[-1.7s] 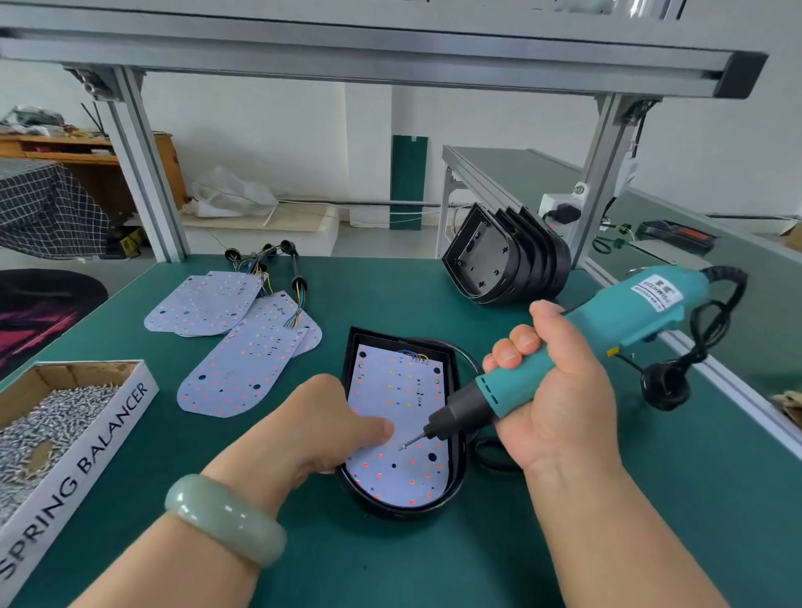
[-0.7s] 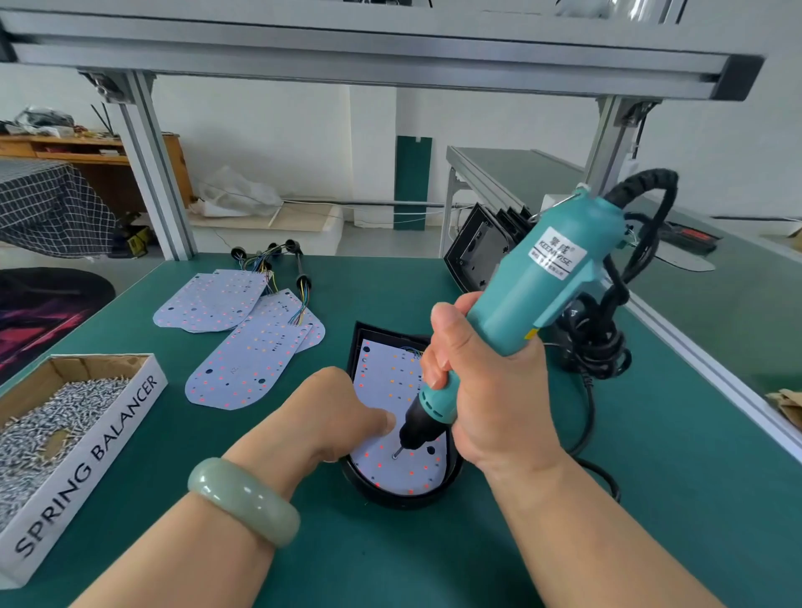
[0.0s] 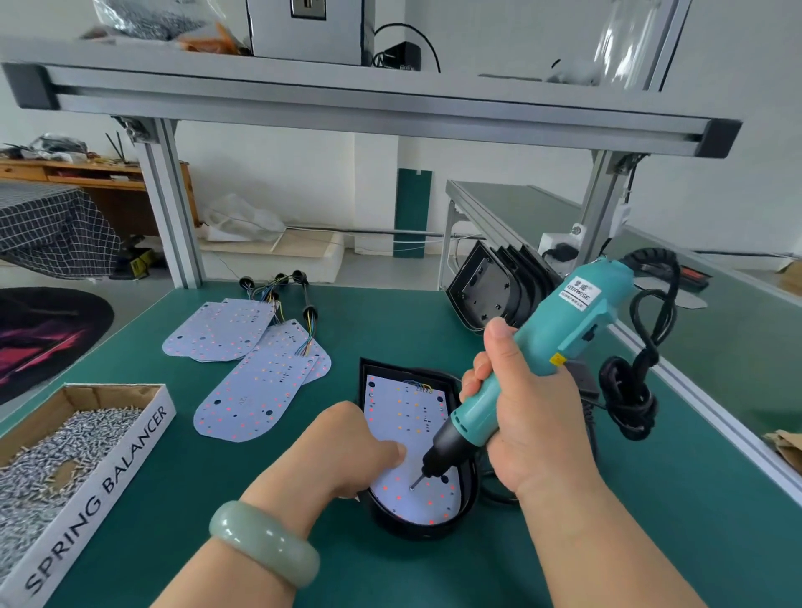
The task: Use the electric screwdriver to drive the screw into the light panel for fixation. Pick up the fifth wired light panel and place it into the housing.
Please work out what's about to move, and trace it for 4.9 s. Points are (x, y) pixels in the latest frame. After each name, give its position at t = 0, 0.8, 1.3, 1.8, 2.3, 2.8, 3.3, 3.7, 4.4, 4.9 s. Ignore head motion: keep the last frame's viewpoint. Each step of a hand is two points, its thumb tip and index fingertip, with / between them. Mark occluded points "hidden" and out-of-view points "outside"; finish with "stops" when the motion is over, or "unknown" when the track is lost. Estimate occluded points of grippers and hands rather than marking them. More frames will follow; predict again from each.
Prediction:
teal electric screwdriver: (533, 351) (588, 377) (538, 385) (595, 439) stops
black housing with fitted light panel: (414, 445) (402, 447) (404, 443) (396, 398) (388, 370) (403, 375) hidden hidden hidden hidden
left hand: (392, 447)/(361, 439) (386, 449)/(354, 452) (373, 440)/(365, 442) (376, 398)/(392, 396) (379, 389)/(397, 367) (367, 374)/(398, 366) unknown
right hand: (491, 319)/(490, 340) (547, 353)/(552, 355) (500, 381)/(516, 377) (424, 421)/(466, 376) (418, 388)/(408, 389) (448, 406)/(443, 382) unknown

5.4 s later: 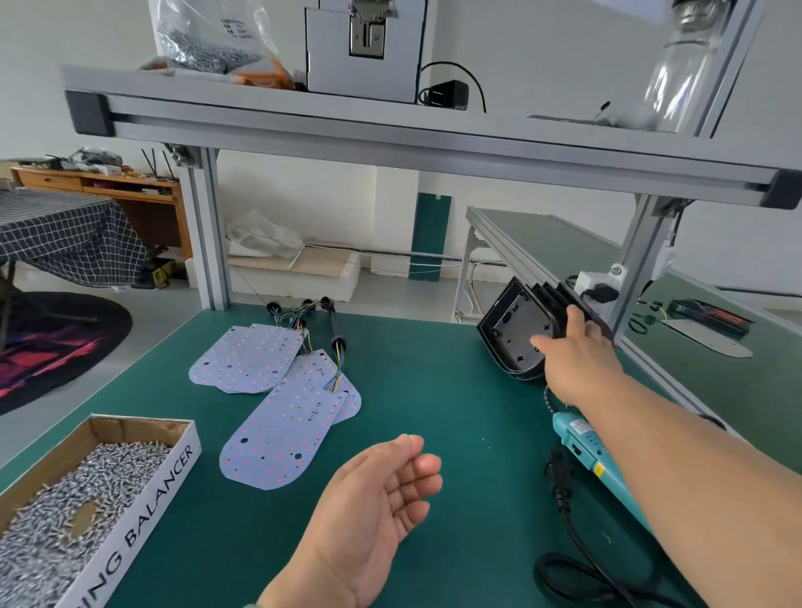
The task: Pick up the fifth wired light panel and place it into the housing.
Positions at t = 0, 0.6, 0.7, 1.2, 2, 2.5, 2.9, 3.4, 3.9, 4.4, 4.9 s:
black plastic housing: (519, 330) (477, 346) (460, 384) (469, 465) (482, 502) (482, 502) (482, 502) (482, 502) (482, 502) (482, 502) (534, 487)
white wired LED light panel: (283, 425) (283, 425) (283, 425) (283, 425) (370, 404) (497, 402) (617, 313) (466, 434) (419, 455) (349, 436) (375, 450)
left hand: (417, 453)/(430, 449) (389, 426)/(398, 425) (387, 416)/(391, 417) (391, 425)/(376, 413) (349, 351)/(331, 377) (416, 359)/(419, 335) (307, 388)/(305, 393) (287, 371)/(296, 387) (310, 375)/(323, 374) (317, 361)/(333, 367) (349, 380)/(360, 399)
right hand: (562, 360)/(536, 328) (491, 417)/(493, 410) (470, 459)/(474, 448) (474, 459)/(489, 400) (402, 416)/(436, 349) (519, 398)/(516, 397) (652, 289)/(659, 226) (494, 403)/(474, 372) (438, 419)/(425, 396) (468, 395)/(492, 370) (501, 448)/(485, 403)

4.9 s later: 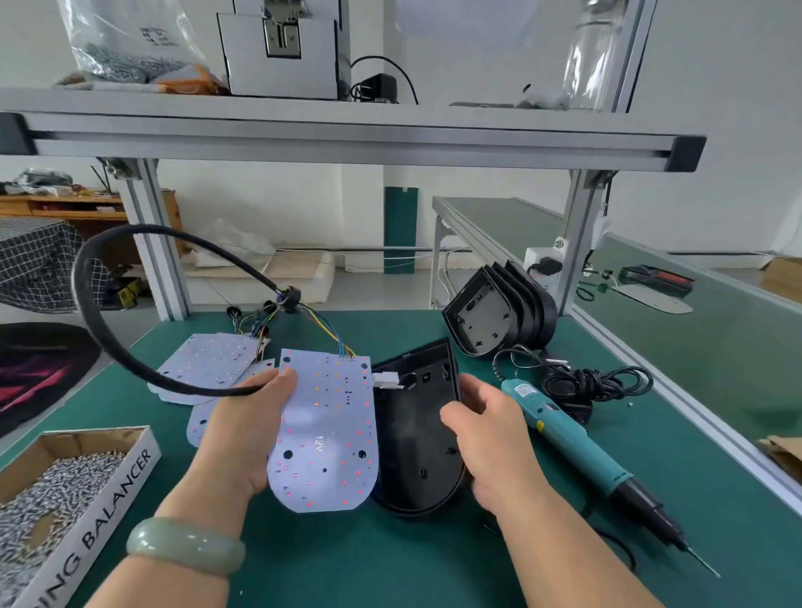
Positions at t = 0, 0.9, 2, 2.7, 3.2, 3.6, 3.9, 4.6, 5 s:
black plastic housing: (417, 429) (435, 409) (438, 456) (430, 441) (442, 458) (426, 429) (393, 426) (328, 400) (388, 441)
white wired LED light panel: (323, 430) (353, 420) (381, 459) (371, 443) (397, 447) (378, 432) (345, 430) (289, 401) (343, 434)
left hand: (296, 369)/(305, 385) (323, 355)/(330, 379) (381, 414)/(389, 421) (382, 401)/(386, 434) (402, 410)/(389, 429) (378, 399)/(387, 414) (338, 398)/(356, 422) (276, 354)/(320, 369) (330, 381)/(355, 419)
right hand: (445, 416)/(424, 375) (437, 407)/(437, 342) (422, 428)/(405, 403) (451, 386)/(458, 396) (446, 376)/(427, 422) (477, 349)/(432, 381) (559, 349)/(573, 336) (486, 380)/(478, 388) (464, 383)/(461, 348)

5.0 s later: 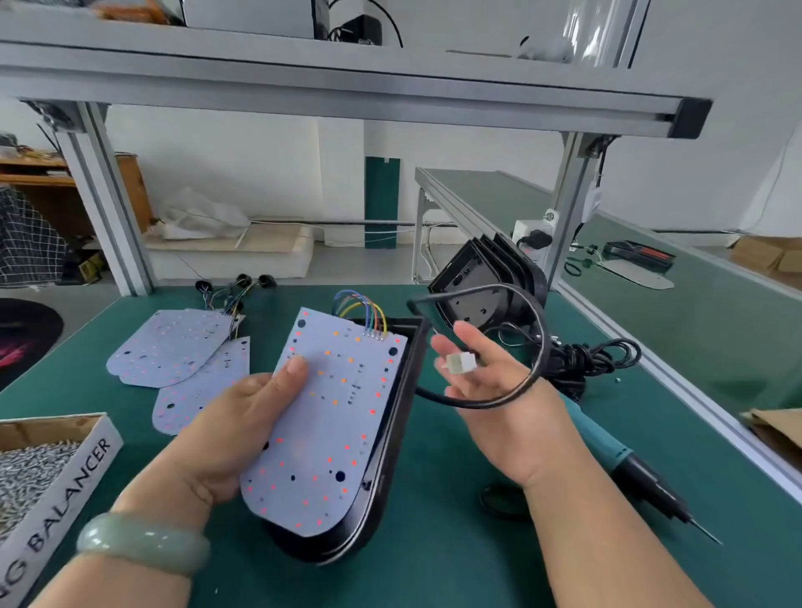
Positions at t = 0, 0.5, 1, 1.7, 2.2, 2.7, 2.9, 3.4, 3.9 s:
black plastic housing: (382, 439) (390, 462) (411, 453) (428, 424) (424, 415) (431, 421) (413, 407) (382, 382) (400, 392)
white wired LED light panel: (326, 420) (323, 443) (343, 437) (360, 415) (358, 401) (364, 405) (343, 388) (322, 373) (363, 379)
left hand: (310, 363)/(339, 402) (317, 373)/(343, 424) (322, 381)/(362, 420) (336, 357)/(367, 389) (327, 348)/(362, 383) (335, 359)/(325, 413) (307, 330)/(318, 386) (285, 325)/(269, 378) (363, 368)/(350, 323)
right hand: (456, 361)/(453, 325) (416, 414)/(408, 407) (436, 367)/(422, 350) (415, 350)/(427, 352) (400, 336)/(411, 343) (382, 343)/(395, 349) (389, 291)/(365, 342) (438, 279)/(408, 295) (410, 324)/(397, 314)

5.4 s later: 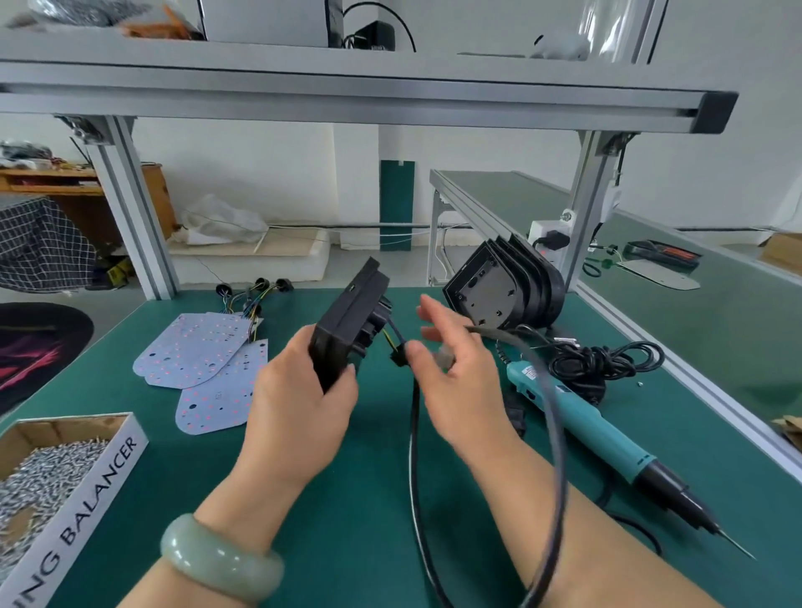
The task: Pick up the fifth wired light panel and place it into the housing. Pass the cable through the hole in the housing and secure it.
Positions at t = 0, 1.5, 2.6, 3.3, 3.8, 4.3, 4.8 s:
black plastic housing: (351, 326) (266, 333) (368, 307) (345, 328) (340, 328) (336, 330) (346, 331)
left hand: (350, 362)/(349, 359) (349, 309)/(389, 330) (385, 337)/(378, 374) (361, 341)/(350, 334) (358, 344)/(350, 335) (357, 343)/(347, 338) (366, 347)/(353, 342)
right hand: (405, 340)/(405, 299) (357, 337)/(357, 389) (387, 315)/(390, 337) (377, 332)/(372, 316) (370, 334)/(363, 323) (366, 328)/(374, 311) (383, 330)/(383, 302)

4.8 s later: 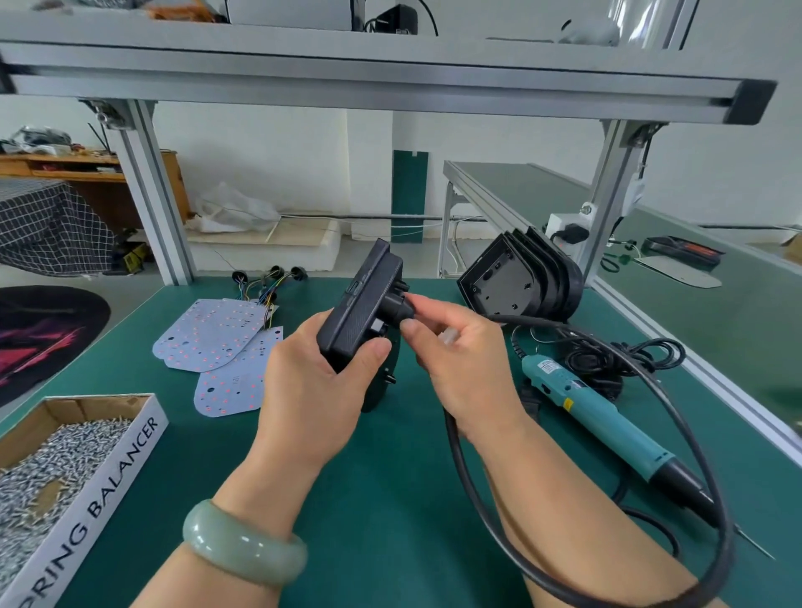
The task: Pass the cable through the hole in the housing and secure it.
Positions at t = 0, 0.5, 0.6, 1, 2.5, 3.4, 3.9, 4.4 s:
black plastic housing: (365, 318) (362, 321) (362, 321) (362, 324) (377, 317) (393, 343) (342, 341) (187, 319)
white wired LED light panel: hidden hidden hidden hidden hidden (378, 339) (343, 343) (194, 321)
left hand: (384, 335)/(373, 330) (377, 337)/(373, 330) (381, 337)/(374, 328) (377, 334)/(367, 325) (396, 350)/(394, 340) (411, 381)/(357, 291) (340, 326)/(336, 346) (186, 340)/(188, 361)
right hand: (401, 319)/(403, 291) (408, 312)/(394, 301) (408, 313)/(398, 301) (406, 317)/(396, 296) (420, 318)/(394, 311) (427, 334)/(410, 339) (404, 372)/(387, 363) (443, 410)/(431, 400)

